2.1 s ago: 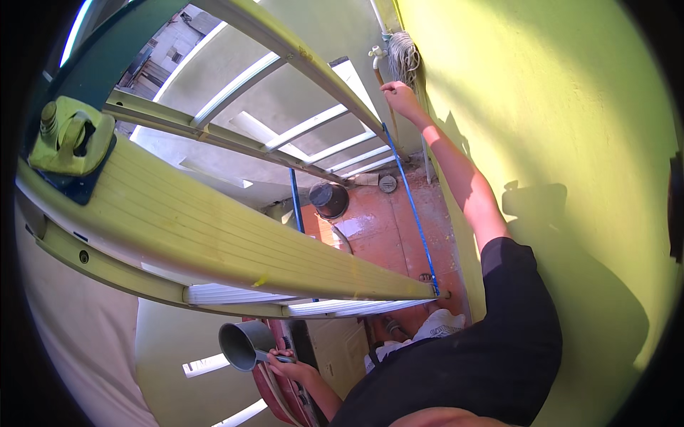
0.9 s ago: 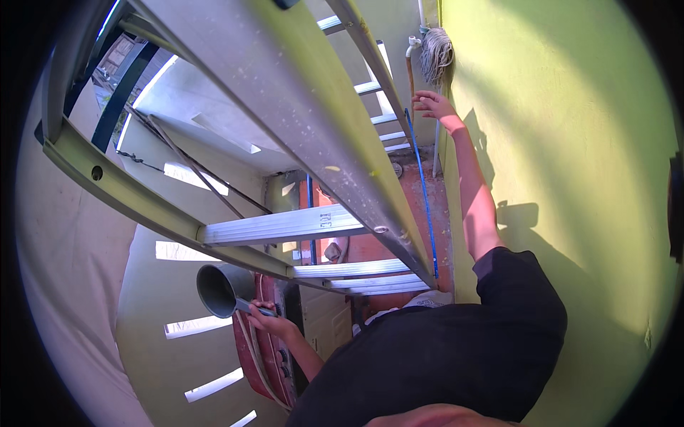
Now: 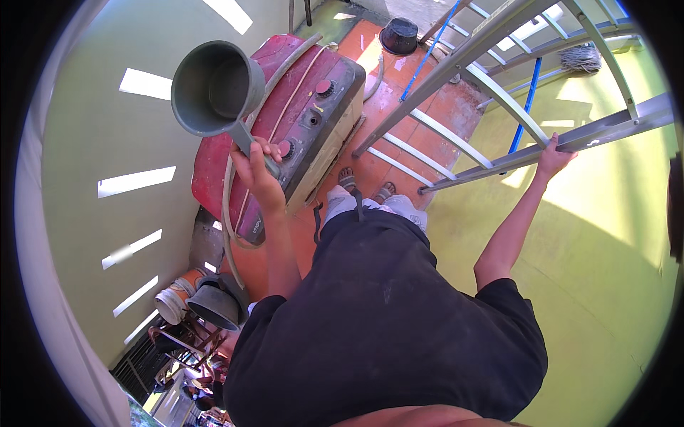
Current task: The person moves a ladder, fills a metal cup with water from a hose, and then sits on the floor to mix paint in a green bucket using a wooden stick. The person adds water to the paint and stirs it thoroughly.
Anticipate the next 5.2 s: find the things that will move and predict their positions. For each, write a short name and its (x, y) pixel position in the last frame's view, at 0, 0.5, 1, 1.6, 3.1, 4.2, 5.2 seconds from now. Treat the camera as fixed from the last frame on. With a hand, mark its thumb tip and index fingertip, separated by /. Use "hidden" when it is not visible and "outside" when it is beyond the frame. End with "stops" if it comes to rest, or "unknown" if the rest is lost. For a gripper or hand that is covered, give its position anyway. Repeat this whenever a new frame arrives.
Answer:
grey-green water dipper cup: (218, 92) (223, 139) (226, 191) (174, 286) (172, 181) (224, 215) outside
aluminium stepladder: (502, 107) (502, 107) (502, 107) (502, 107) (502, 107) (502, 107) (532, 80)
left hand: (255, 144)/(253, 135) (256, 188)/(255, 179) (255, 247)/(254, 229) (193, 312)/(192, 306) (179, 215)/(178, 208) (248, 267)/(246, 262) (467, 42)/(480, 29)
right hand: (555, 132)/(570, 141) (555, 135)/(567, 143) (356, 189)/(347, 179) (239, 263)/(237, 260) (267, 223)/(285, 216) (466, 153)/(482, 147) (578, 132)/(577, 130)

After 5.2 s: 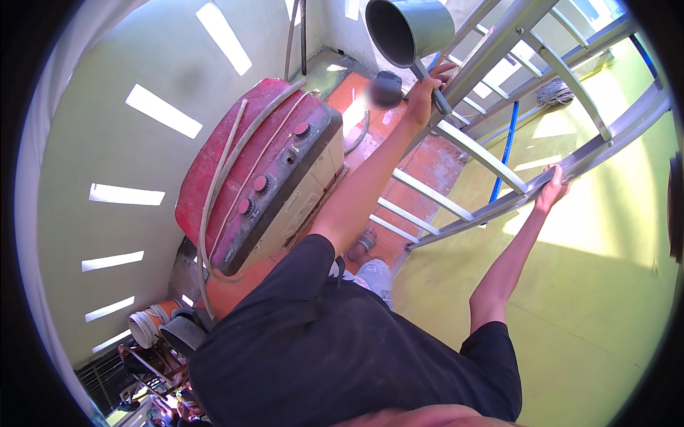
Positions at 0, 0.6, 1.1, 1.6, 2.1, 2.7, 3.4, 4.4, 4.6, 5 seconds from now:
grey-green water dipper cup: (409, 32) (337, 90) (202, 236) (177, 279) (156, 337) (164, 375) (179, 409) (132, 333) (130, 324) (135, 310)
aluminium stepladder: (513, 123) (503, 200) (453, 314) (386, 331) (327, 383) (301, 417) outside outside outside outside
left hand: (435, 80)/(450, 66) (383, 160)/(411, 140) (266, 300)/(296, 286) (222, 322)/(241, 317) (191, 368)/(207, 368) (190, 402)/(203, 407) outside (151, 351)/(158, 354) (149, 342)/(156, 346) (153, 332)/(160, 337)
right hand: (558, 165)/(557, 164) (533, 262)/(537, 257) (464, 391)/(472, 384) (386, 409)/(395, 404) outside outside outside outside outside outside

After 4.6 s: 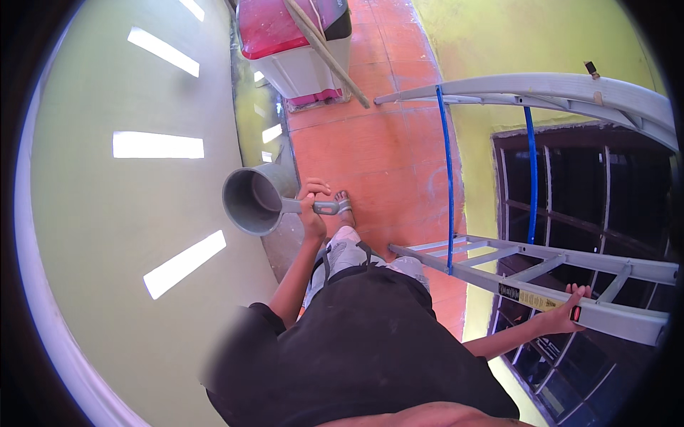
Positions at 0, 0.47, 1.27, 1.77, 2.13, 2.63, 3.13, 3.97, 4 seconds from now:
grey-green water dipper cup: (260, 199) (259, 131) (420, 48) (418, 42) (422, 37) (456, 52) (466, 67) outside outside
aluminium stepladder: (524, 203) (524, 211) (513, 213) stops
grey corrugated washing machine hose: (315, 43) (315, 43) (315, 43) (310, 26) (295, 38) (263, 24) outside stops
left hand: (311, 194)/(326, 195) (309, 140)/(324, 143) (427, 113)/(420, 123) (340, 53)/(332, 61) (313, 53)/(308, 63) (281, 50)/(264, 58) (281, 39)/(264, 39) outside outside
right hand: (583, 299)/(588, 299) (581, 299)/(582, 304) (482, 159)/(467, 143) (416, 64)/(408, 74) (423, 52)/(415, 63) (451, 65)/(442, 73) (463, 75)/(454, 80) outside outside

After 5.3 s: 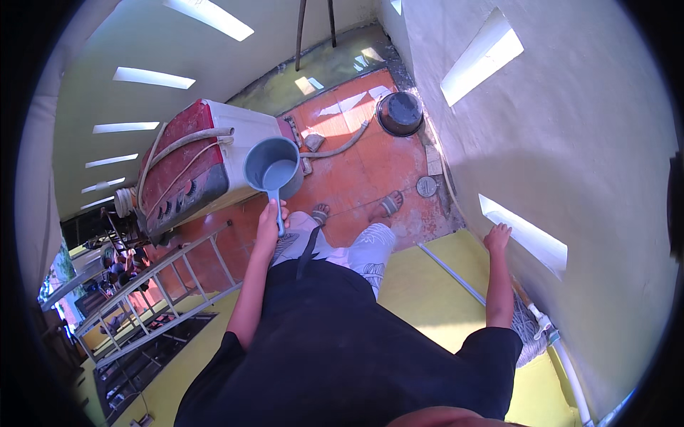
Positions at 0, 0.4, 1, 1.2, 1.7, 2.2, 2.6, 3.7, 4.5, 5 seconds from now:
grey-green water dipper cup: (274, 169) (287, 186) (297, 195) (295, 199) (295, 193) (300, 158) (316, 107) (315, 48) (323, 64) (321, 76)
cream water hose: (449, 187) (449, 187) (445, 189) (448, 172) (442, 122) (421, 102) (397, 88) (323, 61) (322, 79) (319, 92)
left hand: (272, 201)/(285, 206) (287, 220)/(298, 227) (298, 230)/(309, 238) (297, 233)/(307, 241) (297, 230)/(308, 236) (300, 191)/(311, 198) (312, 131)/(321, 137) (310, 65)/(316, 74) (320, 80)/(325, 93) (318, 93)/(324, 105)
right hand: (491, 234)/(496, 228) (474, 236)/(478, 230) (452, 204)/(455, 207) (454, 181)/(459, 184) (448, 133)/(456, 132) (436, 122)/(446, 122) (402, 103)/(413, 105) (338, 73)/(338, 85) (341, 96)/(337, 109) (339, 107)/(336, 120)

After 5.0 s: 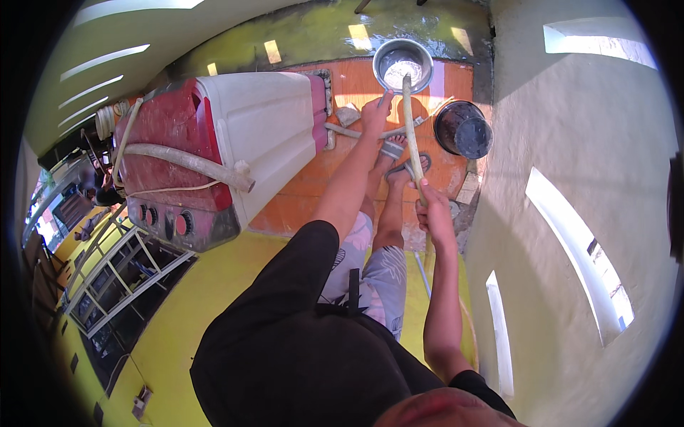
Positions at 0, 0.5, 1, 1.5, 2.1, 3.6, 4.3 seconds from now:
grey-green water dipper cup: (403, 67) (397, 70) (395, 74) (394, 74) (392, 73) stops
cream water hose: (414, 155) (407, 156) (404, 157) (402, 158) (403, 159) (394, 162) (393, 163)
left hand: (390, 92)/(390, 111) (384, 94)/(385, 113) (384, 98)/(384, 118) (382, 98)/(382, 117) (382, 97)/(382, 116) (376, 103)/(380, 110) (374, 105)/(379, 111)
right hand: (427, 182)/(411, 187) (420, 185)/(405, 190) (417, 188)/(402, 193) (416, 189)/(399, 196) (417, 191)/(401, 197) (413, 198)/(396, 208) (413, 200)/(396, 210)

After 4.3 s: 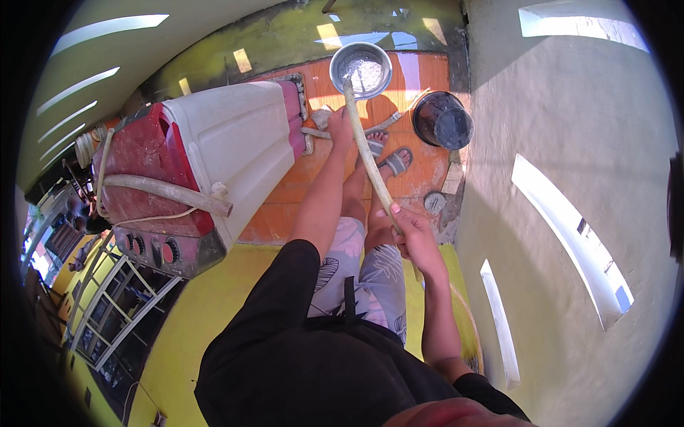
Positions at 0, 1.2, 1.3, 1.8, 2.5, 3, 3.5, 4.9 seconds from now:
grey-green water dipper cup: (360, 72) (341, 69) (341, 70) (342, 77) (346, 75) (351, 68) (350, 65) (346, 77)
cream water hose: (372, 169) (364, 184) (363, 185) (359, 191) (364, 195) (370, 193) (370, 190) (357, 188)
left hand: (349, 106)/(354, 111) (335, 100)/(344, 115) (335, 100)/(344, 116) (335, 103)/(343, 118) (333, 107)/(341, 116) (338, 102)/(348, 113) (344, 99)/(346, 113) (337, 109)/(341, 124)
right hand: (396, 206)/(380, 216) (397, 234)/(379, 242) (396, 236)/(378, 243) (394, 241)/(375, 248) (394, 241)/(376, 248) (400, 241)/(381, 247) (401, 237)/(382, 244) (387, 231)/(372, 238)

